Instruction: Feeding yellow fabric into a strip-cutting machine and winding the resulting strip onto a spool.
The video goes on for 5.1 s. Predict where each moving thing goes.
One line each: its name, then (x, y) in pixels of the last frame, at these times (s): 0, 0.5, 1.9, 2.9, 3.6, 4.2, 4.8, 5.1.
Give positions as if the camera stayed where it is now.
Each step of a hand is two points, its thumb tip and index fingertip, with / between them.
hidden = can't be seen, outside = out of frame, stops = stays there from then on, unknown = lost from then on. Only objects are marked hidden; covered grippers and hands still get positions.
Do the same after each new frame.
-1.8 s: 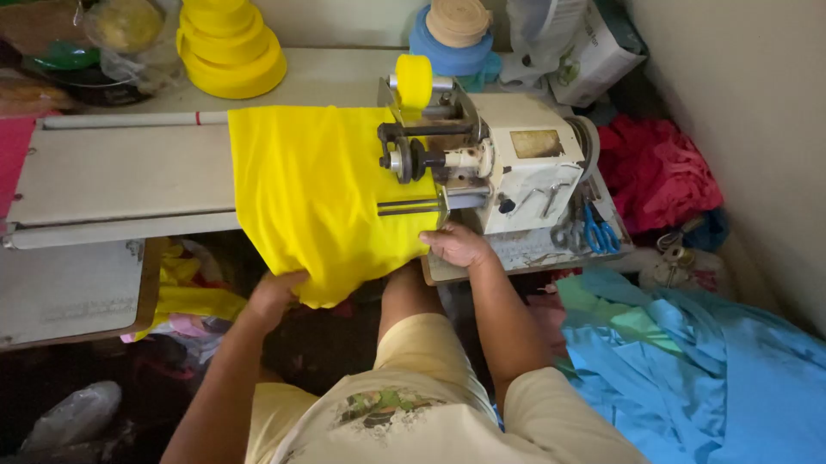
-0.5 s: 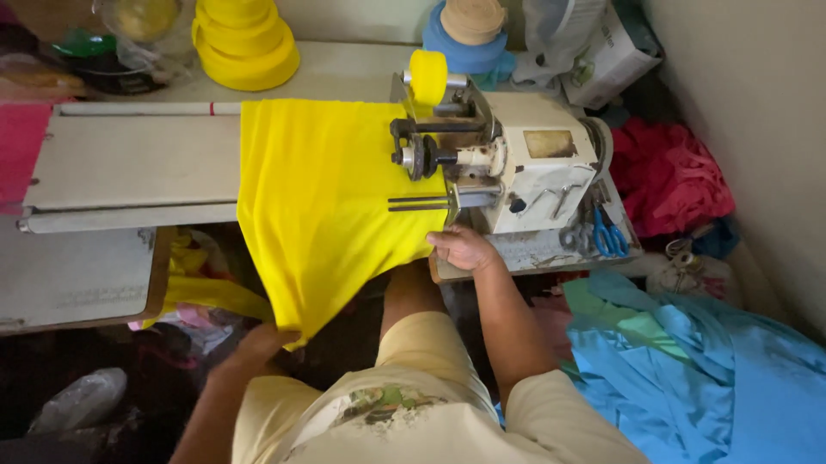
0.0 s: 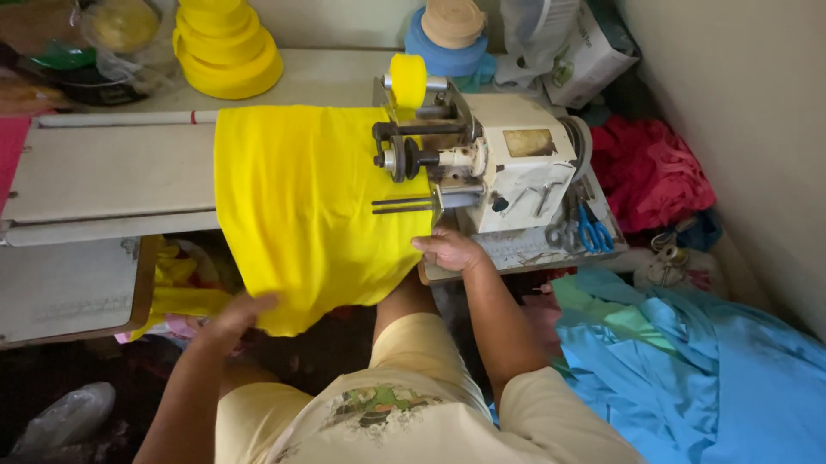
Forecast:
left hand: (280, 297)/(282, 298) (288, 289)/(282, 295) (257, 257)/(246, 256) (271, 279)/(266, 277) (278, 274)/(269, 276) (226, 274)/(225, 256) (264, 266)/(255, 261) (273, 277)/(267, 276)

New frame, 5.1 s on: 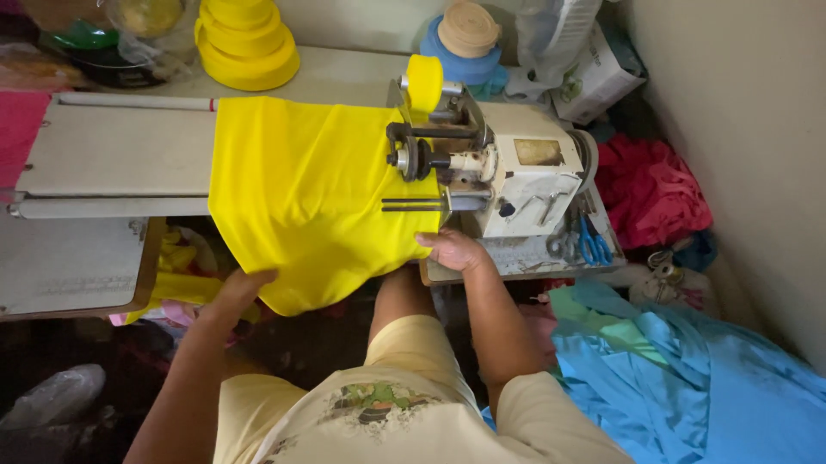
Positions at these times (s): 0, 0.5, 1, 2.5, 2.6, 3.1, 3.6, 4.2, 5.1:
yellow fabric piece: (315, 198) (324, 193) (325, 197) (314, 198) (313, 204) (316, 209) (309, 205) (313, 201) (298, 199)
left hand: (277, 269)/(270, 268) (282, 248)/(273, 244) (289, 271)/(285, 259) (219, 323)/(221, 309) (255, 347)/(252, 328) (262, 304)/(255, 304) (240, 280)/(232, 277) (248, 288)/(236, 283) (234, 296)/(225, 279)

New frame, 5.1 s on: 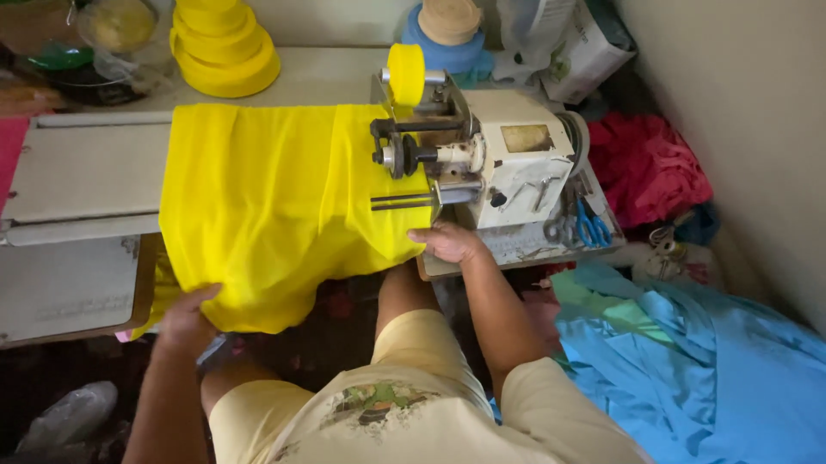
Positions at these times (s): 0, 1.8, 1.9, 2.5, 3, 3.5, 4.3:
left hand: (231, 307)/(221, 291) (230, 294)/(227, 271) (225, 281)/(226, 272) (224, 287)/(214, 291) (254, 307)/(241, 293) (229, 275)/(223, 270) (235, 280)/(228, 287)

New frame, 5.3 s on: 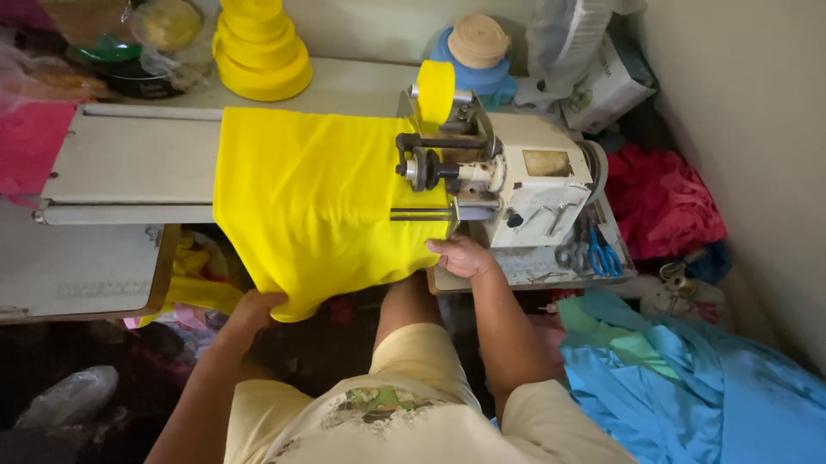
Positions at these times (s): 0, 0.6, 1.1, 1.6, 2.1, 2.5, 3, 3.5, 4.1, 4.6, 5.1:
left hand: (280, 298)/(277, 298) (275, 282)/(290, 292) (298, 273)/(297, 265) (310, 298)/(304, 295) (286, 281)/(283, 274) (287, 274)/(284, 269) (284, 285)/(281, 279) (289, 294)/(283, 295) (288, 289)/(274, 289) (253, 263)/(248, 259) (275, 281)/(259, 284)

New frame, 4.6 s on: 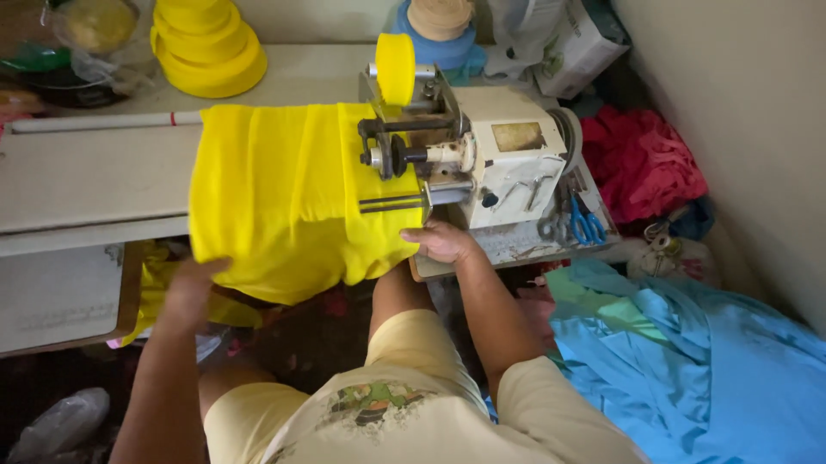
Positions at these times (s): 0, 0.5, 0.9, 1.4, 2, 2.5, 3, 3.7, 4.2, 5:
left hand: (229, 268)/(224, 264) (257, 283)/(242, 288) (246, 278)/(235, 286) (240, 283)/(237, 286) (240, 279)/(233, 282) (245, 297)/(239, 285) (260, 292)/(248, 289) (259, 297)/(256, 289) (266, 303)/(248, 297) (272, 293)/(268, 281)

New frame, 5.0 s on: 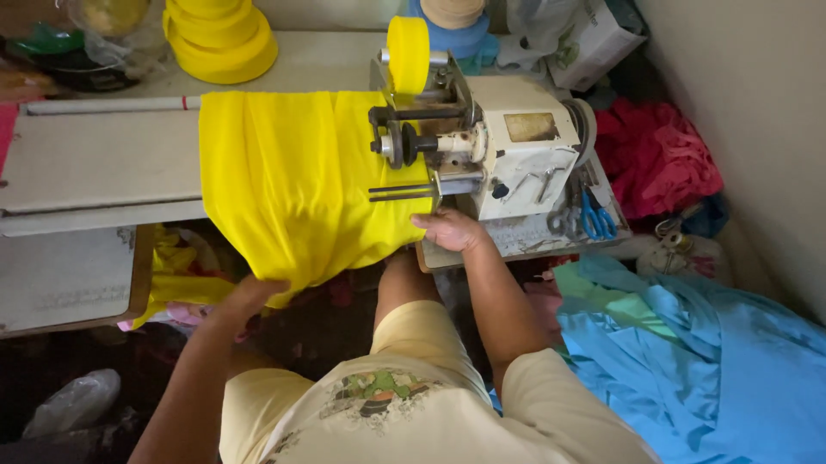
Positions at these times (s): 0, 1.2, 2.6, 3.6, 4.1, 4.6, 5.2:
yellow fabric piece: (307, 188) (301, 191) (304, 198) (296, 196) (292, 200) (296, 192) (291, 191)
left hand: (282, 281)/(277, 269) (259, 281)/(264, 284) (270, 277)/(267, 275) (249, 272)/(237, 261) (247, 281)/(247, 279) (252, 279)/(248, 270) (232, 276)/(232, 258)
right hand: (411, 221)/(398, 207) (412, 223)/(399, 216) (416, 227)/(403, 223) (409, 227)/(396, 219) stops

